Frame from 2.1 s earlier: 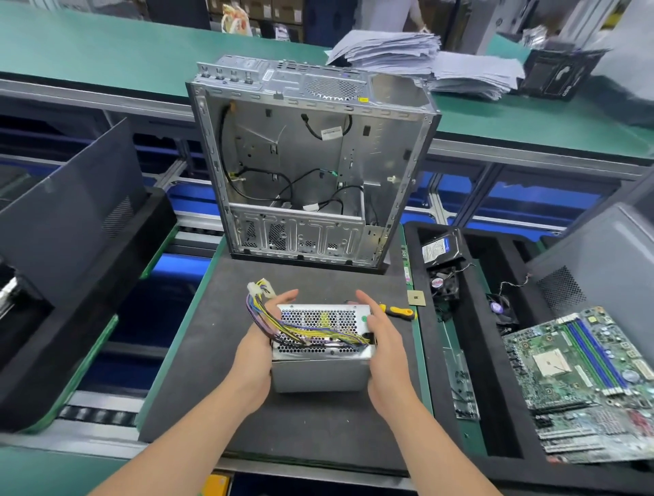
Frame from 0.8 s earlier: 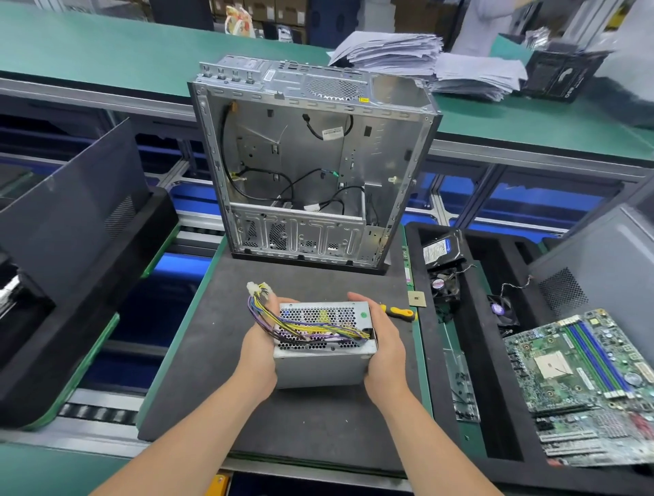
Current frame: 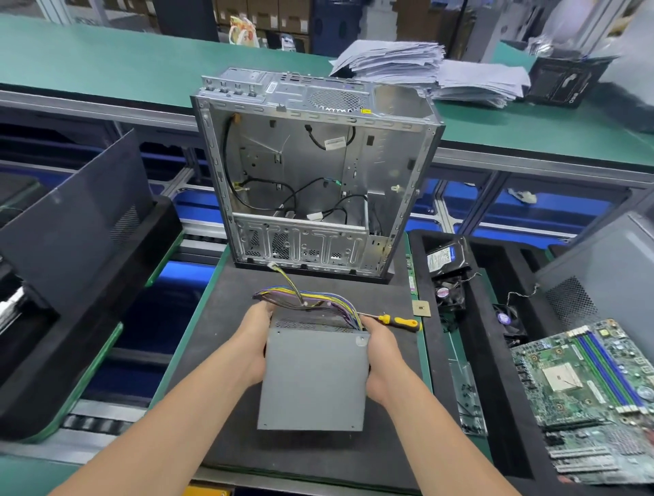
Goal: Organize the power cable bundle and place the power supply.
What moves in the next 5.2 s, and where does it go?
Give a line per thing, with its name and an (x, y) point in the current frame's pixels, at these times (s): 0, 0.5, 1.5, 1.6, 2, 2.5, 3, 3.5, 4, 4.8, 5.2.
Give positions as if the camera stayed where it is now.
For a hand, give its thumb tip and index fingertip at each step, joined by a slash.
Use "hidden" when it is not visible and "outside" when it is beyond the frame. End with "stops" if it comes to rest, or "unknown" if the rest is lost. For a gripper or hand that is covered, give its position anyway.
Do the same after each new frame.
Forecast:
gray metal power supply with cables: (315, 373) (317, 360) (304, 339) (302, 328) (304, 329) (295, 324) (297, 322) (300, 321) (301, 320) (294, 320) (297, 307)
left hand: (284, 305)/(306, 318) (308, 307)/(311, 333) (343, 308)/(311, 259) (346, 328)/(327, 264) (349, 329)/(330, 270) (265, 287)/(277, 290) (260, 292)/(277, 291) (256, 283)/(268, 301) (258, 284)/(271, 289) (260, 292)/(261, 275) (281, 268)/(260, 254)
right hand: (355, 318)/(338, 323) (366, 321)/(349, 339) (364, 315)/(354, 324) (373, 313)/(367, 316) (337, 284)/(332, 278) (330, 276)/(323, 281) (327, 284)/(321, 278) (325, 279)/(321, 280) (334, 277)/(317, 280) (339, 285)/(318, 281) (377, 289)/(367, 297)

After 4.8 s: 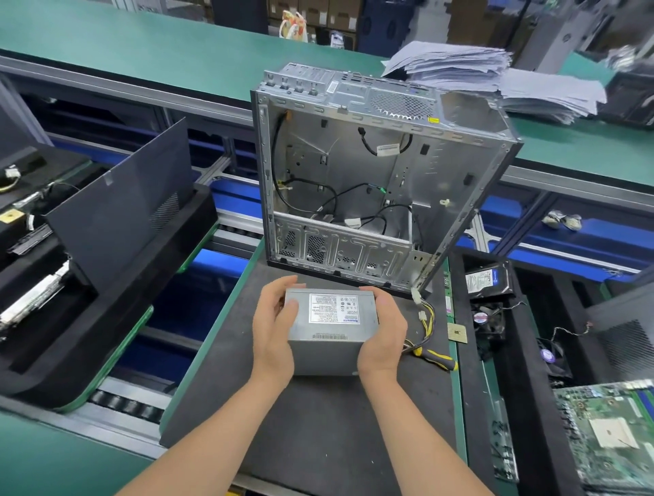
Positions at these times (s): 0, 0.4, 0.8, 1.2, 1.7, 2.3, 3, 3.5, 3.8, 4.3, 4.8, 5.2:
gray metal power supply with cables: (328, 332) (331, 318) (312, 323) (322, 335) (341, 356) (349, 376) (357, 336) (356, 345) stops
left hand: (297, 300)/(299, 281) (321, 277)/(298, 259) (280, 280)/(261, 302) (282, 310)/(272, 338) (325, 312)/(307, 303) (348, 303)/(326, 326) (322, 294)/(321, 298) (323, 293)/(323, 298) (325, 297)/(323, 291) (321, 296)/(326, 287) (324, 293)/(327, 295) (329, 297)/(328, 292)
right hand: (378, 301)/(356, 294) (417, 309)/(405, 316) (367, 330)/(361, 335) (354, 328)/(353, 317) (372, 336)/(381, 356) (389, 339)/(392, 352) (390, 310)/(403, 306) (396, 302)/(391, 333) (390, 311)/(386, 328) (392, 303)/(383, 321) (384, 301)/(380, 311) (388, 299)/(382, 314)

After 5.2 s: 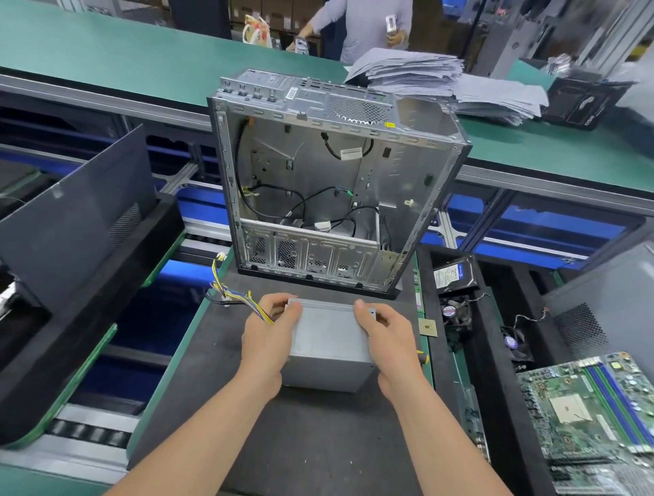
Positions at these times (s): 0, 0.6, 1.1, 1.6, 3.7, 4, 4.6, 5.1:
gray metal power supply with cables: (328, 345) (330, 346) (328, 343) (326, 334) (316, 359) (317, 359) (309, 356) (309, 356)
left hand: (299, 302)/(298, 297) (297, 295)/(297, 299) (279, 314)/(298, 302) (286, 255)/(293, 281) (230, 346)/(227, 329) (283, 314)/(294, 337) (402, 346)/(413, 341) (455, 387)/(459, 384)
right hand: (358, 299)/(353, 315) (364, 298)/(358, 318) (397, 310)/(359, 306) (368, 296)/(367, 283) (348, 327)/(337, 319) (347, 324)/(343, 315) (430, 346)/(420, 343) (503, 393)/(500, 384)

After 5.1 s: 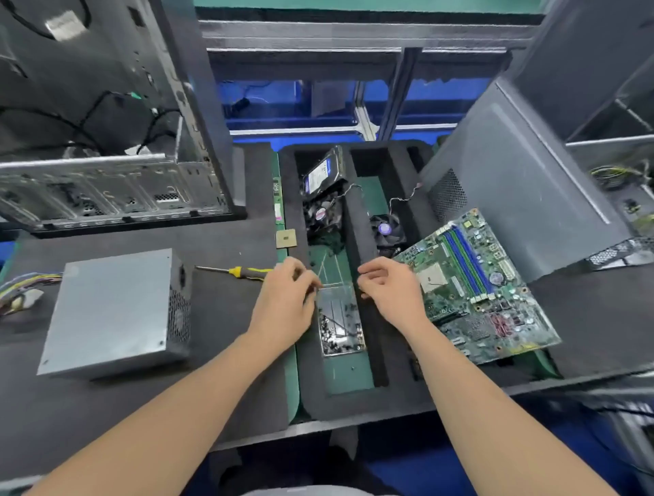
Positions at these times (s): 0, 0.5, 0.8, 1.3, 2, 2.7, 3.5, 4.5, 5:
yellow and gray screwdriver: (245, 272) (245, 272) (245, 272) (245, 272) (245, 272) (245, 272) (245, 272) (249, 277) (234, 230)
left hand: (308, 293)/(313, 288) (292, 292)/(302, 291) (291, 292)/(300, 293) (291, 291)/(300, 294) (291, 291)/(299, 294) (293, 291)/(301, 295) (298, 274)/(297, 269) (220, 278)/(220, 275) (72, 274)/(67, 271)
right hand: (362, 283)/(359, 275) (335, 318)/(326, 322) (340, 323)/(327, 323) (342, 322)/(328, 313) (341, 327)/(330, 325) (331, 329)/(335, 330) (304, 267)/(297, 274) (243, 288)/(245, 264) (237, 233)/(233, 234)

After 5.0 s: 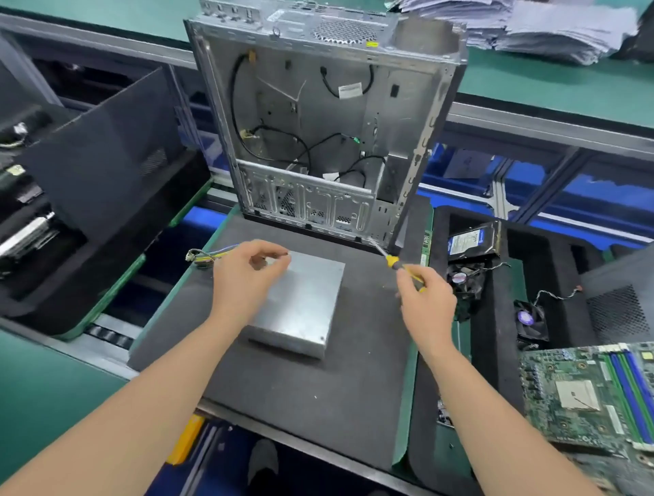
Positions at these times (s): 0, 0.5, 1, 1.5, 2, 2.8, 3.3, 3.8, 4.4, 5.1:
yellow and gray screwdriver: (402, 269) (355, 222) (327, 219) (305, 221) (297, 214) (299, 214) (296, 214) (287, 211) (288, 210) (344, 200)
small screw: hidden hidden (274, 248) (273, 248) (272, 248) (272, 248) (273, 249) (274, 252) (273, 251) (292, 229)
left hand: (287, 259)/(287, 256) (267, 243)/(271, 239) (269, 254)/(273, 247) (269, 252)/(271, 246) (267, 252)/(271, 246) (267, 252)/(270, 246) (268, 251)/(272, 244) (254, 260)/(273, 248) (257, 256)/(272, 248) (285, 232)/(287, 225)
right hand: (403, 272)/(398, 272) (349, 220)/(343, 214) (319, 215)/(315, 214) (297, 217)/(294, 218) (288, 210)/(286, 214) (288, 208)/(287, 213) (282, 206)/(288, 213) (270, 204)/(284, 214) (271, 203)/(287, 213) (336, 189)/(336, 201)

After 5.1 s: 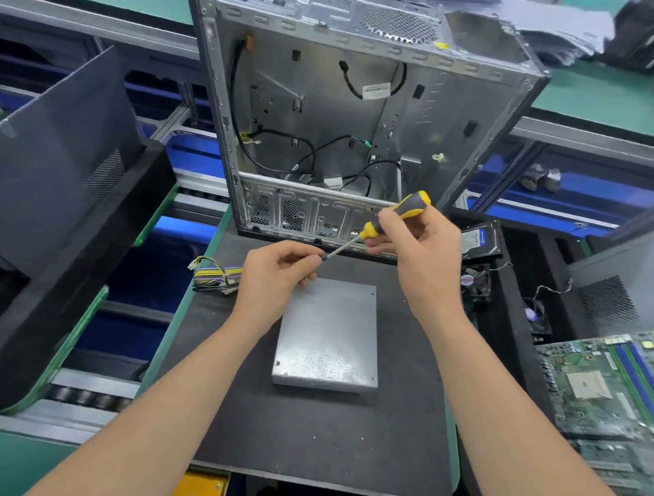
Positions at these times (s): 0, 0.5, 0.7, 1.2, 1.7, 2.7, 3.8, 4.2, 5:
yellow and gray screwdriver: (384, 221) (430, 237) (437, 239) (438, 240) (425, 246) (406, 254) (402, 262) (402, 258) (396, 259)
small screw: (324, 257) (371, 271) (379, 275) (378, 277) (381, 284) hidden hidden hidden hidden
left hand: (314, 260)/(321, 254) (363, 275)/(370, 274) (370, 279)/(379, 277) (367, 277)/(380, 276) (379, 285)/(382, 284) (379, 287)/(385, 285) (376, 293)/(387, 284) (378, 293)/(388, 282) (382, 292)/(386, 282)
right hand: (386, 214)/(384, 226) (427, 234)/(425, 242) (435, 236)/(433, 242) (435, 236)/(433, 243) (417, 243)/(429, 256) (398, 246)/(406, 222) (386, 240)/(409, 248) (392, 255)/(404, 253) (378, 246)/(406, 251)

